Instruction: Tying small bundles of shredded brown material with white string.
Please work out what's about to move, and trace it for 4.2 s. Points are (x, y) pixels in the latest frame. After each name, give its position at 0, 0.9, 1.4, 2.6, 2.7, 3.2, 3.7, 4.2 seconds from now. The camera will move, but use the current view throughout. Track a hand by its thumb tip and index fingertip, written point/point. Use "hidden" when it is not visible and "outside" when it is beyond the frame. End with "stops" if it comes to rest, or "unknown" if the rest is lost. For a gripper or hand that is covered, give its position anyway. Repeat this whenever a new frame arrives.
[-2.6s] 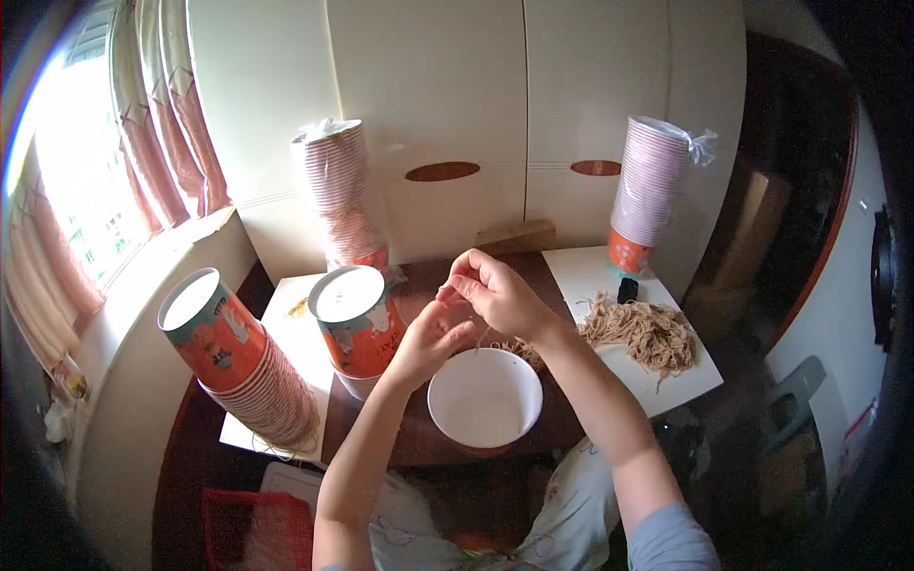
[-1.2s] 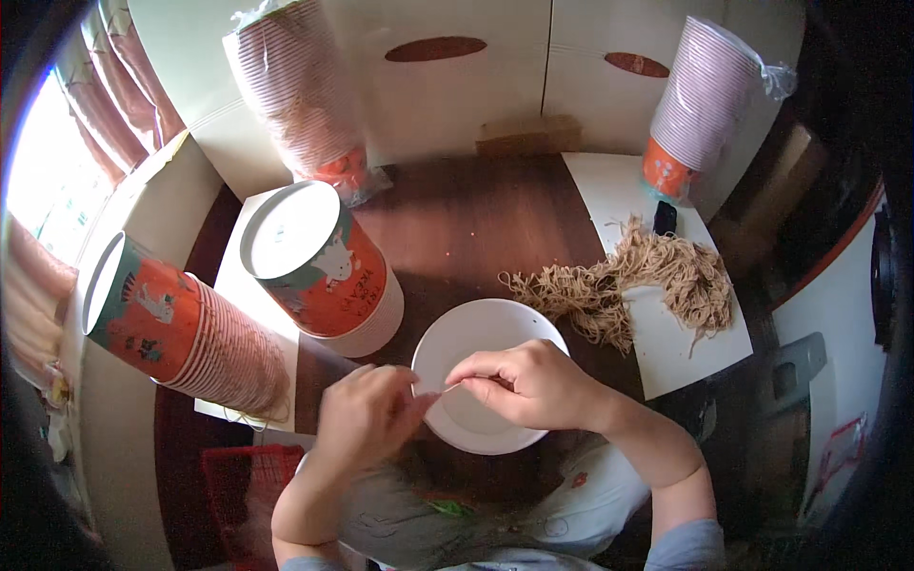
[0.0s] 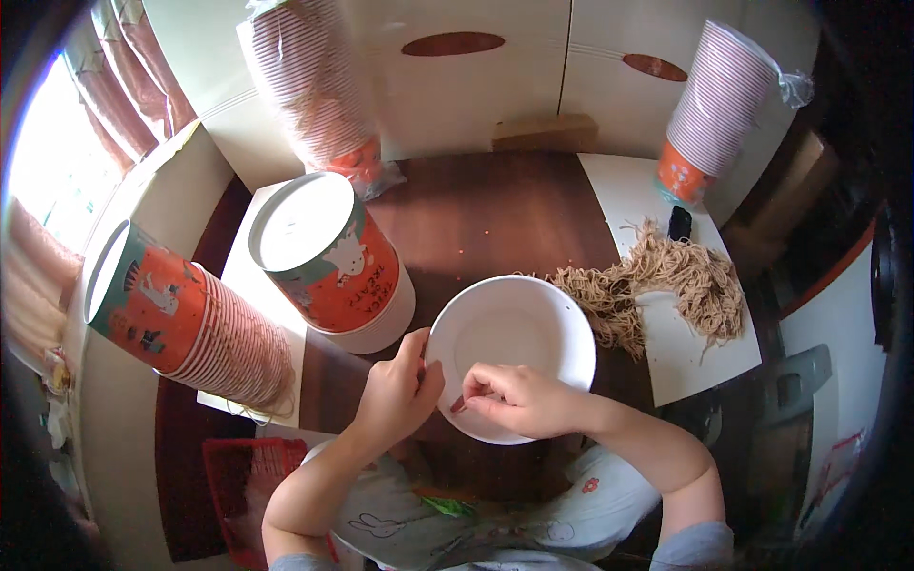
paper bucket with white interior: (511, 360) (530, 334) (527, 332) (507, 335) (507, 336) (511, 334) (516, 327) (517, 324)
piece of brown twine: (463, 401) (484, 354) (479, 352) (449, 371) (450, 372) (449, 366) (451, 359) (452, 358)
left hand: (438, 364)/(432, 335) (461, 380)/(459, 364) (459, 381)/(455, 368) (440, 366)/(433, 361) (441, 366)/(434, 362) (439, 368)/(437, 366) (449, 370)/(440, 353) (423, 364)/(423, 358)
right hand: (471, 406)/(471, 394) (493, 343)/(493, 348) (487, 339)/(485, 348) (462, 365)/(461, 364) (457, 369)/(458, 363) (458, 367)/(457, 362) (461, 352)/(458, 352) (467, 351)/(465, 333)

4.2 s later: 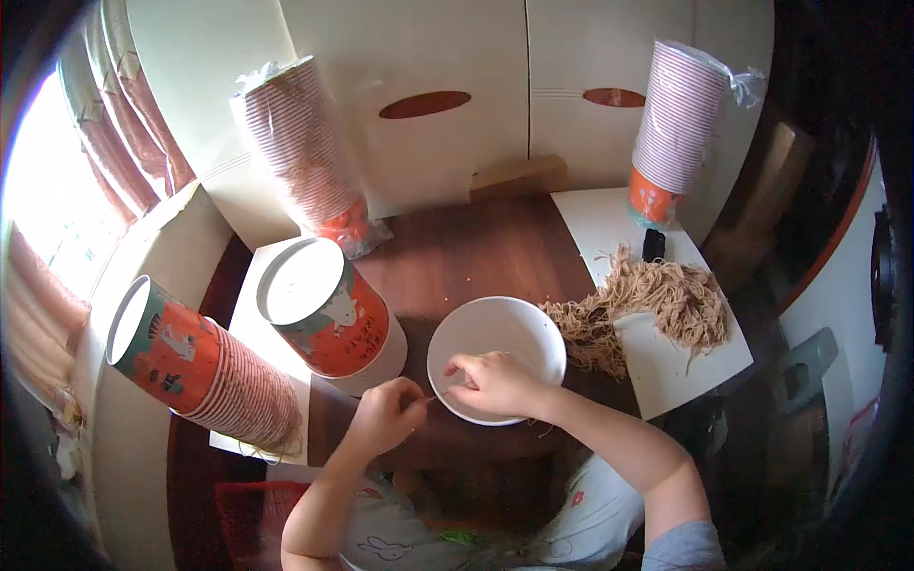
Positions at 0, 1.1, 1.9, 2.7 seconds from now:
piece of brown twine: (440, 394) (460, 382) (451, 380) (447, 389)
left hand: (415, 401)/(415, 396) (446, 392)/(453, 386) (429, 380)/(429, 385) (435, 384)/(435, 387)
right hand: (452, 387)/(451, 371) (457, 366)/(450, 363) (457, 381)/(456, 373) (453, 398)/(451, 386)

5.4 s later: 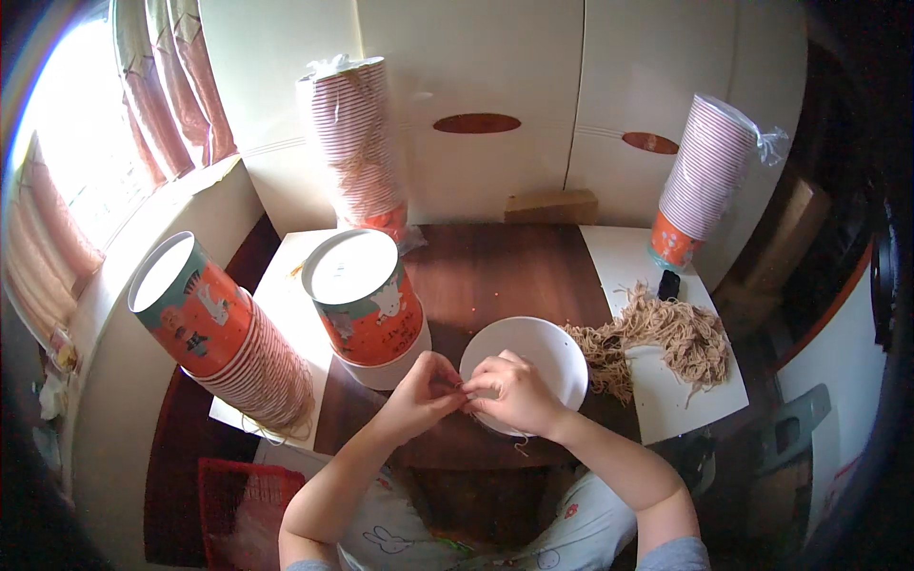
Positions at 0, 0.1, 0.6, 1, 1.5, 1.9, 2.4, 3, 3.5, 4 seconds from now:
piece of brown twine: (470, 401) (469, 404) (488, 411) (487, 413) (489, 411) (488, 410) (474, 405) (474, 402) (472, 400) (503, 423)
left hand: (460, 395)/(451, 376) (456, 390)/(447, 373) (467, 414)/(461, 403) (451, 403)/(452, 392) (457, 402)/(460, 394) (467, 400)/(464, 391) (462, 397)/(465, 401) (459, 397)/(464, 397) (457, 391)/(466, 395) (454, 395)/(463, 390)
right hand: (469, 403)/(469, 393) (470, 403)/(472, 396) (470, 399)/(474, 393) (476, 399)/(469, 394) (471, 398)/(471, 391) (473, 396)/(472, 390) (478, 400)/(477, 391) (475, 404)/(472, 387) (469, 402)/(472, 392) (477, 384)/(477, 383)

